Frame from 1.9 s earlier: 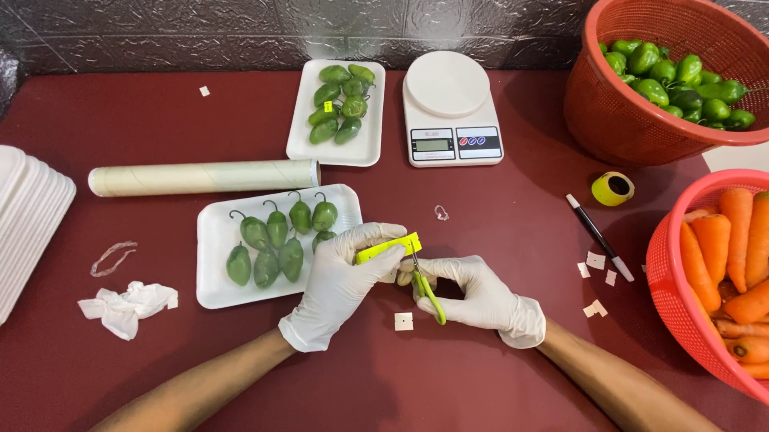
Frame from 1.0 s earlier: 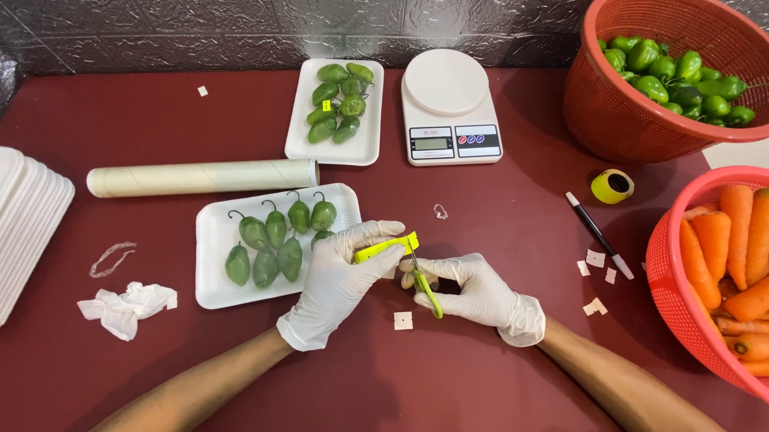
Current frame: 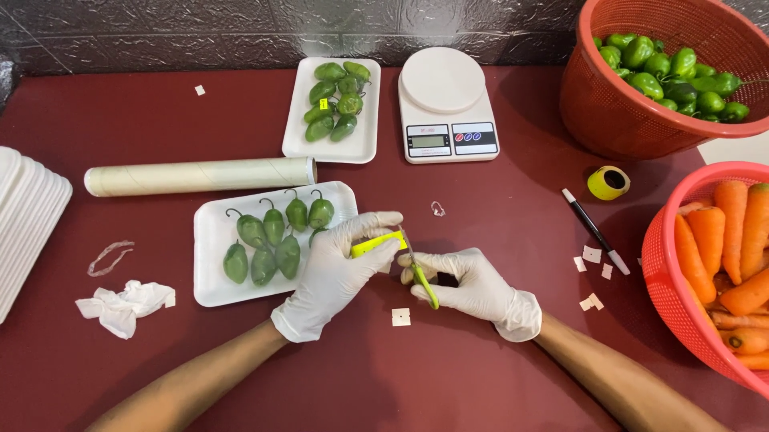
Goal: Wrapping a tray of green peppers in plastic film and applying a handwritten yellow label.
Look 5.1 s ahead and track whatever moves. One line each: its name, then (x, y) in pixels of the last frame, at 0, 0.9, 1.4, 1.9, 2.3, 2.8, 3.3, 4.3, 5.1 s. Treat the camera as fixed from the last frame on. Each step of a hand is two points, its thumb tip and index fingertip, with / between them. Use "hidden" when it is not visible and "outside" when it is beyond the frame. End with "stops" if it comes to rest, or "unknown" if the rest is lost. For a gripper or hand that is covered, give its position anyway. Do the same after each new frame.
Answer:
green-handled scissors: (417, 270) (447, 210) (461, 205) stops
black marker with white ends: (595, 232) (595, 232) (595, 232) (595, 232) (595, 232) (595, 232) (600, 233) (464, 245) (511, 258)
strip of yellow labels: (375, 244) hidden hidden hidden hidden hidden hidden hidden (321, 314)
small yellow label: (405, 237) (400, 238) (402, 248) (405, 258) (406, 266) (403, 270) (387, 261) hidden (393, 264)
left hand: (400, 245)/(401, 219) (382, 331)/(363, 342) (394, 259)/(407, 236) (381, 255)/(394, 245) (397, 258)/(394, 258) (392, 257)/(394, 254) (370, 248)/(365, 260) (423, 282)/(420, 281) (381, 251)/(387, 254)
right hand: (409, 294)/(403, 259) (453, 231)/(445, 221) (471, 225)/(460, 222) (472, 228)/(462, 226) (471, 223)/(464, 219) (493, 206)/(481, 197) (578, 202)/(575, 197) (471, 236)/(472, 202) (475, 242)/(443, 230)

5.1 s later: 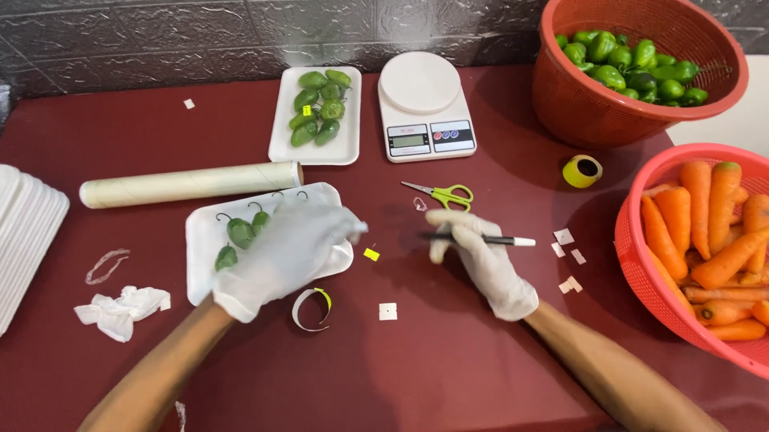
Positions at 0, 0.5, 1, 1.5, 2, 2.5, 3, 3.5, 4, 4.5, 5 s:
black marker with white ends: (476, 239) (414, 279) (420, 284) (439, 255) (437, 249) (449, 240) (448, 248) (449, 242) (449, 240) (448, 220) (441, 227)
small yellow label: (371, 254) (368, 255) (385, 253) (399, 251) (401, 252) stops
left hand: (359, 242)/(365, 245) (362, 240)/(347, 248) (364, 262)/(360, 251) (379, 273)/(372, 277) (391, 286)/(381, 282) (392, 283)/(376, 287) (389, 288)/(382, 285) (393, 288)/(385, 284) (392, 285)/(385, 282) (398, 284)/(381, 279) (395, 278)/(379, 279)
right hand: (447, 229)/(418, 221) (387, 278)/(393, 278) (392, 284)/(397, 281) (406, 264)/(413, 261) (410, 250)/(412, 253) (424, 234)/(410, 221) (416, 242)/(408, 236) (416, 242)/(407, 237) (416, 240)/(408, 237) (421, 244)/(418, 244) (418, 248)/(418, 255)

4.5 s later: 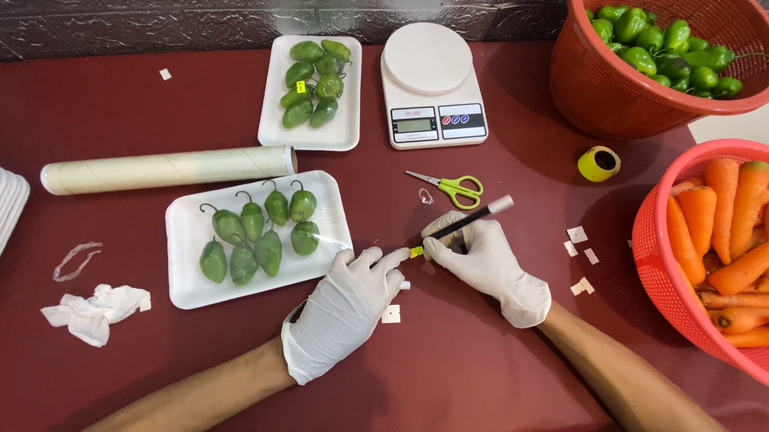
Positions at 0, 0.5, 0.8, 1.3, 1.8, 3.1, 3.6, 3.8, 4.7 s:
black marker with white ends: (465, 222) (456, 228) (455, 229) (455, 228) (459, 226) (462, 222) (463, 222) (472, 214) (462, 256)
right hand: (430, 243)/(426, 243) (426, 247)/(426, 254) (424, 247)/(426, 256) (424, 248)/(426, 259) (427, 244)/(426, 254) (431, 241)/(443, 258) (433, 238)/(447, 259) (433, 237)/(436, 251) (422, 275)/(416, 265)

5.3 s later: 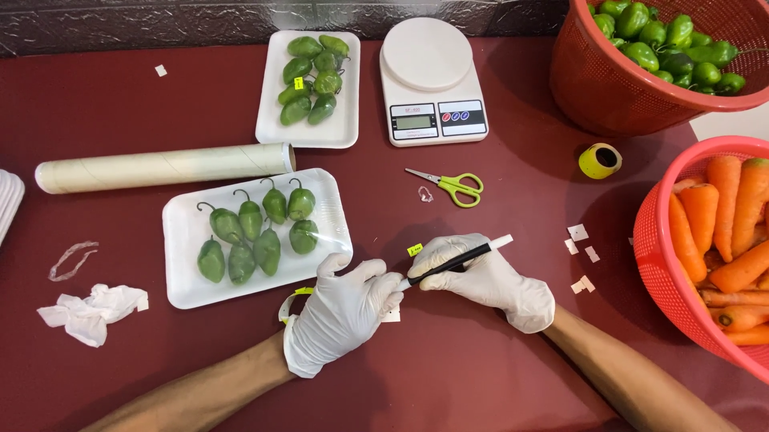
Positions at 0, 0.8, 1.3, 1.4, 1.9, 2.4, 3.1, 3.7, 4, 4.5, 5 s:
black marker with white ends: (455, 260) (453, 256) (457, 233) (480, 205) (459, 208) (435, 220) stops
small yellow label: (415, 250) (415, 250) (415, 250) (415, 250) (415, 250) (415, 251) (415, 251) (416, 253) (416, 253) (410, 263) (406, 276)
left hand: (400, 284)/(380, 295) (388, 282)/(384, 287) (400, 279)/(397, 245) (397, 271)/(401, 236) (400, 278)/(409, 259) (399, 273)/(408, 255) (401, 279)/(412, 252) (402, 279)/(415, 256) (391, 273)/(404, 251) (410, 278)/(412, 262) (408, 276)/(407, 267)
right hand: (418, 285)/(411, 273) (424, 271)/(420, 264) (451, 240)/(439, 248) (459, 209)/(468, 228) (444, 223)/(458, 217) (436, 242)/(425, 241) (426, 253)/(423, 242) (422, 255)/(426, 244) (422, 257)/(424, 251) (415, 274)/(415, 263) (410, 279)/(406, 264)

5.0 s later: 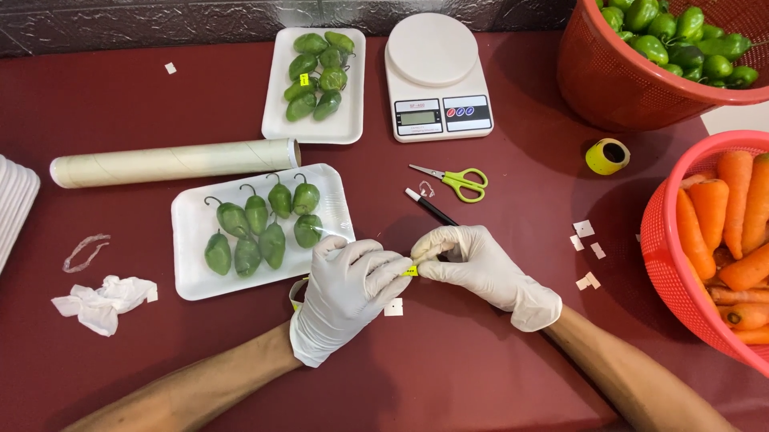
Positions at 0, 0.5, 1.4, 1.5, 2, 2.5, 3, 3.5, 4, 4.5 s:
small yellow label: (410, 270) (413, 278) (409, 276) (409, 276) (411, 279) (412, 280) (409, 280) (410, 281) (399, 267) (371, 229)
left hand: (411, 269)/(410, 261) (412, 275)/(412, 270) (412, 276)/(414, 262) (412, 276)/(414, 263) (415, 278)/(415, 269) (415, 277)/(413, 272) (416, 278)/(413, 270) (414, 280)/(414, 271) (405, 267)/(404, 256) (379, 229)/(369, 223)
right hand: (413, 273)/(409, 259) (412, 281)/(411, 266) (411, 292)/(408, 268) (412, 292)/(409, 269) (410, 290)/(411, 272) (411, 289)/(411, 273) (409, 287)/(416, 269) (411, 281)/(416, 264) (415, 260)/(420, 246) (416, 258)/(422, 248)

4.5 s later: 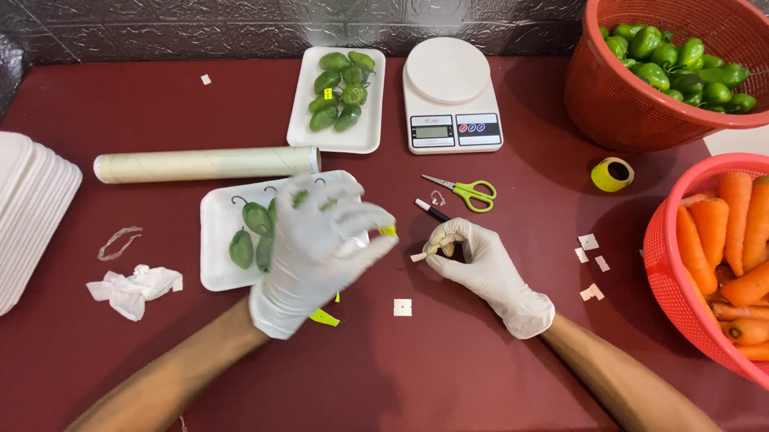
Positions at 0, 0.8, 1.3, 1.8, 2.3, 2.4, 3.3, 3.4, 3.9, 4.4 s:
small yellow label: (387, 229) (281, 227) (287, 237) stops
left hand: (394, 230)/(385, 223) (285, 236)/(277, 226) (291, 245)/(282, 228) (272, 237)/(269, 235) (277, 241)/(274, 233) (275, 237)/(272, 230) (277, 237)/(277, 225) (278, 237)/(278, 224) (282, 243)/(282, 227) (285, 244)/(283, 223)

